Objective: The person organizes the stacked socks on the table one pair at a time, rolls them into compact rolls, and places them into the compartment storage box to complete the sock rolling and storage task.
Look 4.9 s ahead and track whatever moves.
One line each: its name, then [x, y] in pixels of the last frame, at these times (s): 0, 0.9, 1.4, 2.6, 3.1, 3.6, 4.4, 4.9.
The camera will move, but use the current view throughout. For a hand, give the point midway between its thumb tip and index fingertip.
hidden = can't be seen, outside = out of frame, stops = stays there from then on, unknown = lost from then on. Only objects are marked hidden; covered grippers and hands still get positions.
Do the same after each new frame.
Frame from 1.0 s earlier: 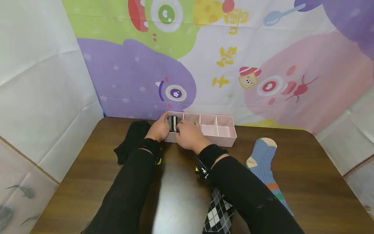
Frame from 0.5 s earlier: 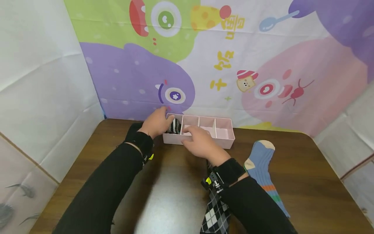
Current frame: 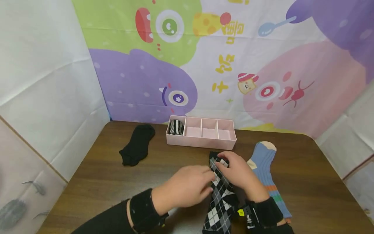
black argyle pair of socks: [221, 195] [216, 195] [205, 194] [190, 192] [189, 190] [191, 187] [189, 185] [190, 184]
left hand: [208, 181] [212, 224] [202, 226] [185, 219] [184, 218] [184, 217] [189, 224] [187, 223]
right hand: [213, 157] [209, 176] [199, 177] [185, 171] [190, 189] [190, 221] [186, 225] [188, 227]

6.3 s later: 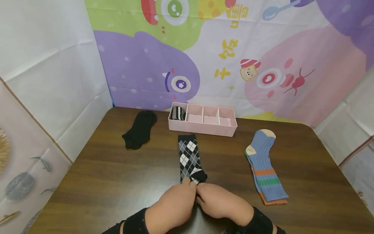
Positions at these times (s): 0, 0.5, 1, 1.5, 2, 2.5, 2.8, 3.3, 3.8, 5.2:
left hand: [192, 191] [191, 190] [193, 195] [190, 194] [188, 190] [191, 191] [190, 188] [188, 186] [188, 186] [189, 182]
right hand: [191, 194] [191, 191] [192, 193] [194, 192] [193, 201] [193, 189] [193, 188] [193, 192] [195, 187] [194, 184]

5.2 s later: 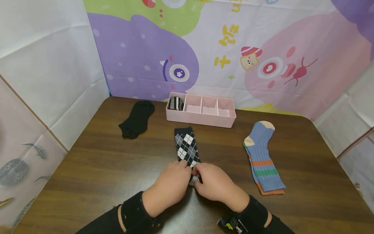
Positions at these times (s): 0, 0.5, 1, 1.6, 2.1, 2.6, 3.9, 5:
left hand: [186, 173] [186, 172] [186, 172] [186, 172] [185, 170] [185, 171] [186, 168] [184, 166]
right hand: [192, 175] [190, 177] [190, 174] [193, 172] [191, 177] [188, 171] [188, 170] [189, 167]

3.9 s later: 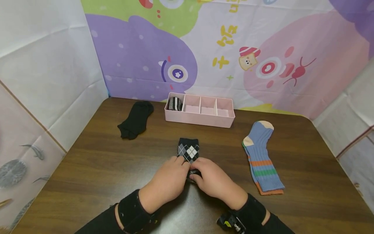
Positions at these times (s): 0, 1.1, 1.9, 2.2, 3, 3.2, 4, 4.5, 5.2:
black argyle pair of socks: [189, 154] [189, 156] [190, 159] [190, 158] [191, 162] [190, 164] [191, 170] stops
right hand: [187, 171] [187, 168] [192, 162] [190, 168] [189, 165] [190, 164] [188, 172] [190, 174] [188, 171]

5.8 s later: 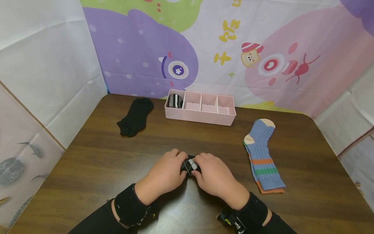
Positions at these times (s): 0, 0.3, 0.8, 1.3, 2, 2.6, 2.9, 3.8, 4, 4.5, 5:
black argyle pair of socks: [190, 166] [191, 167] [193, 170] [194, 172] [191, 172] [192, 171] [191, 170] [191, 175] [192, 174] [195, 176] [200, 176]
left hand: [185, 163] [185, 167] [187, 166] [186, 166] [182, 164] [183, 166] [182, 167] [188, 177] [190, 177] [194, 176] [194, 177]
right hand: [191, 165] [191, 165] [189, 168] [188, 168] [186, 170] [187, 168] [187, 168] [186, 170] [187, 170] [193, 169] [198, 164]

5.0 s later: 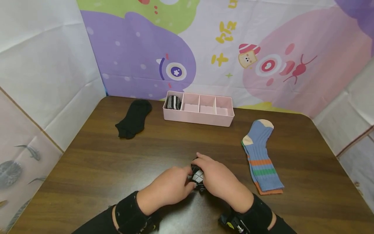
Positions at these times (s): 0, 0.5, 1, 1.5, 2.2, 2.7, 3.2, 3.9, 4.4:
left hand: [192, 179] [189, 173] [188, 173] [189, 174] [191, 174] [179, 154] [171, 106] [168, 97] [169, 98]
right hand: [196, 165] [198, 162] [197, 162] [190, 164] [190, 168] stops

